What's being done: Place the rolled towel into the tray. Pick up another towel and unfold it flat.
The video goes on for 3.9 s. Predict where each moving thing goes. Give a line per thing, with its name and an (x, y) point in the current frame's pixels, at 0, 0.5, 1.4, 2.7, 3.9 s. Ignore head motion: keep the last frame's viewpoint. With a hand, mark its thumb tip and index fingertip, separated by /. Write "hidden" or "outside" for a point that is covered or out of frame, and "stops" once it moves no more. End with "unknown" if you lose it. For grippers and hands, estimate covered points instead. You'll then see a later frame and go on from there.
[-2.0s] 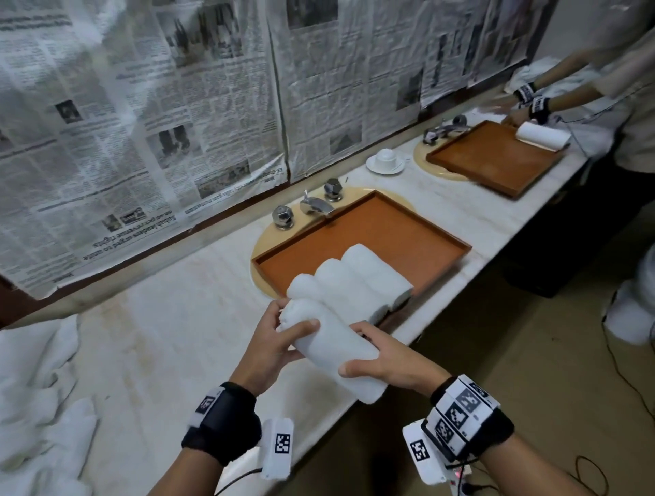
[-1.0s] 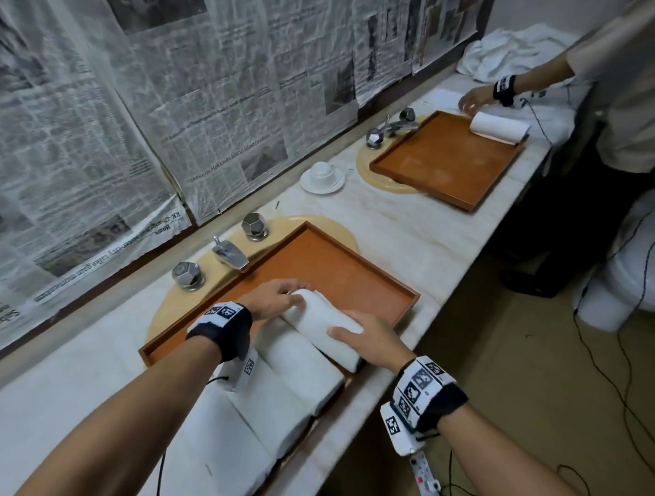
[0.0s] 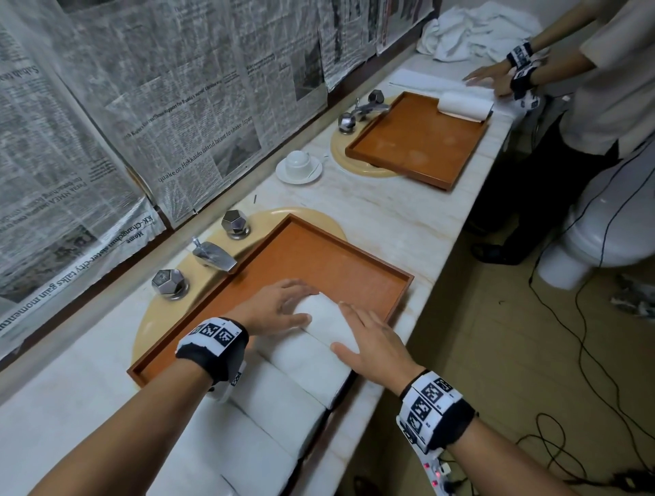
left hand: (312, 317)/(320, 290) (299, 312)/(302, 281) outside/(134, 481) outside unknown
right hand: (333, 341)/(340, 301) (342, 341)/(352, 301) (210, 493)/(213, 406) outside outside

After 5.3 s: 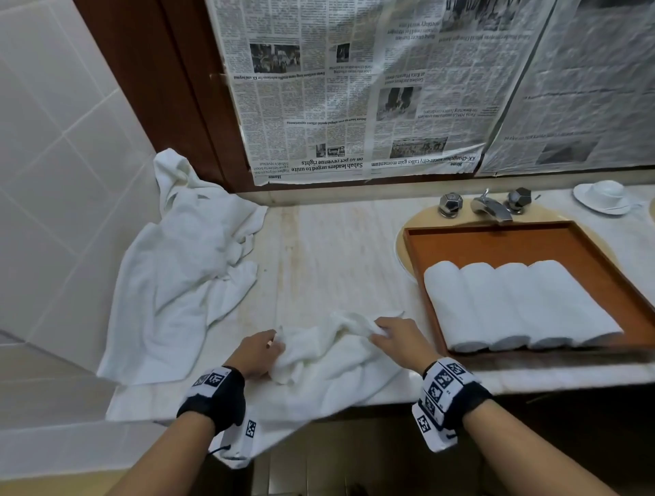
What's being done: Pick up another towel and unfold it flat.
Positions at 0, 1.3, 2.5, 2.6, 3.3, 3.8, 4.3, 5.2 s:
white hand towel: (322, 373) (315, 364) (321, 322) (323, 319) (323, 311) (325, 321) (325, 328) (325, 328)
left hand: (282, 343)/(278, 350) (189, 270)/(195, 279) (230, 210)/(233, 213) (233, 205)/(235, 209) (262, 195)/(263, 200) (272, 217)/(268, 218) (284, 262)/(279, 253) (298, 326)/(291, 306)
right hand: (374, 338)/(384, 345) (423, 276)/(427, 280) (394, 199)/(395, 203) (392, 194)/(393, 198) (376, 189)/(375, 191) (372, 209)/(368, 210) (354, 238)/(354, 230) (356, 318)/(366, 299)

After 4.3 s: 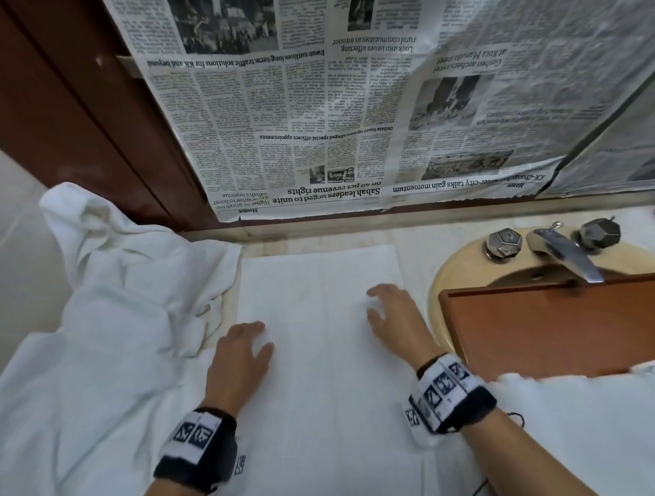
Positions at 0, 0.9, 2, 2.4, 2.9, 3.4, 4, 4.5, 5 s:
white hand towel: (325, 389) (325, 389) (328, 380) (329, 377) stops
left hand: (267, 345)/(260, 326) (293, 495)/(281, 432) outside/(294, 479) outside/(293, 481) outside/(293, 482) outside/(293, 483) outside/(294, 483) outside/(294, 485) outside/(314, 453)
right hand: (371, 311)/(369, 293) (384, 478)/(392, 417) outside outside outside outside outside outside outside/(361, 462)

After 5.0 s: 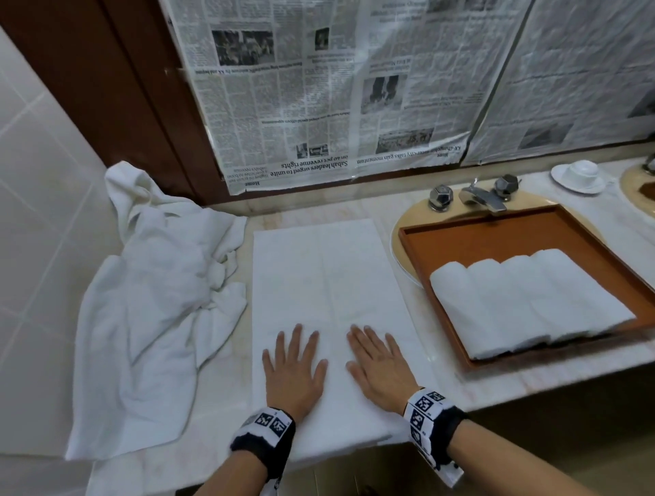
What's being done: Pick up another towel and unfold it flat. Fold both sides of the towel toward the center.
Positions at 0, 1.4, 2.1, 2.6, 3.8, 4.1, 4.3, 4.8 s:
white hand towel: (327, 332) (327, 332) (327, 332) (326, 329) (328, 322) (329, 317) (334, 315) (340, 303)
left hand: (325, 363)/(317, 340) (283, 246)/(271, 235) (306, 250)/(292, 245) (364, 232)/(374, 228) (361, 234)/(364, 232) (364, 228)/(368, 229) (366, 226)/(370, 228) (359, 207)/(361, 207)
right hand: (350, 361)/(352, 342) (345, 232)/(350, 220) (364, 260)/(373, 248) (380, 287)/(388, 277) (389, 269)/(388, 268) (390, 269)/(389, 270) (391, 264)/(390, 266) (383, 239)/(385, 241)

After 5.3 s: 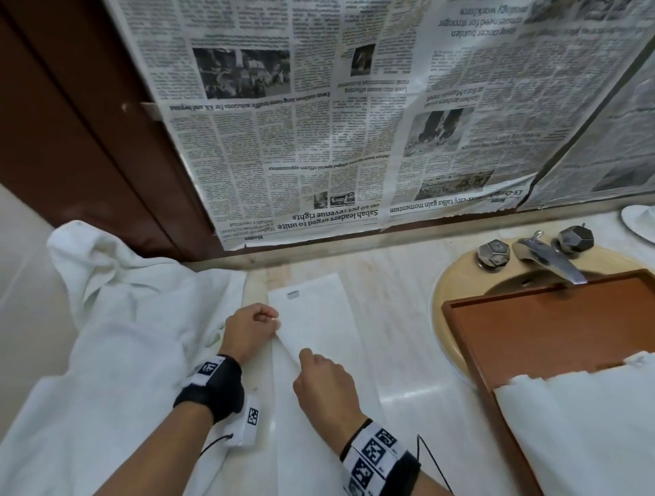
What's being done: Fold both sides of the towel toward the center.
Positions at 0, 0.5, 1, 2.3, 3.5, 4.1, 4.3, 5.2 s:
white hand towel: (319, 404) (320, 409) (322, 422) (327, 411) (340, 480) outside outside (343, 475)
left hand: (278, 324)/(278, 319) (282, 332)/(278, 316) (274, 355)/(275, 340) (304, 365)/(297, 335) (310, 423)/(326, 414) (279, 442)/(289, 439) (259, 448)/(264, 457) (312, 417)/(305, 388)
right hand: (312, 374)/(307, 368) (291, 393)/(296, 392) (321, 376)/(317, 342) (344, 373)/(339, 343) (377, 473)/(390, 487) outside outside (362, 455)/(373, 402)

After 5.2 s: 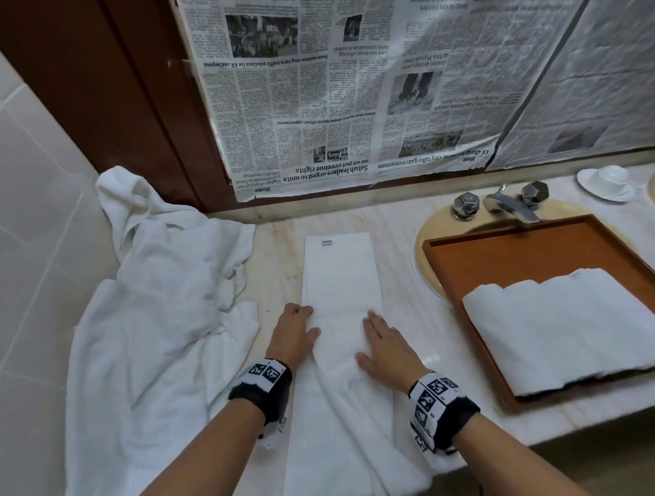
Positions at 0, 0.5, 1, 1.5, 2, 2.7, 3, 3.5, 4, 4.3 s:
white hand towel: (343, 368) (363, 336) (364, 345) (360, 354) (355, 358) (352, 340) (348, 334) (345, 325) (343, 315) (343, 315)
left hand: (317, 327)/(310, 308) (326, 291)/(314, 278) (329, 301)/(320, 307) (320, 302)/(319, 306) (302, 310)/(304, 314) (304, 296)/(306, 298) (312, 285)/(305, 293) (296, 278)/(295, 281) (298, 263)/(293, 272) (309, 257)/(296, 259)
right hand: (358, 350)/(366, 314) (368, 301)/(367, 270) (380, 365)/(385, 350) (366, 355)/(377, 353) (330, 405)/(332, 385) (362, 294)/(360, 286) (351, 297)/(342, 281) (339, 285)/(333, 276) (330, 275)/(324, 260) (318, 262)/(309, 250)

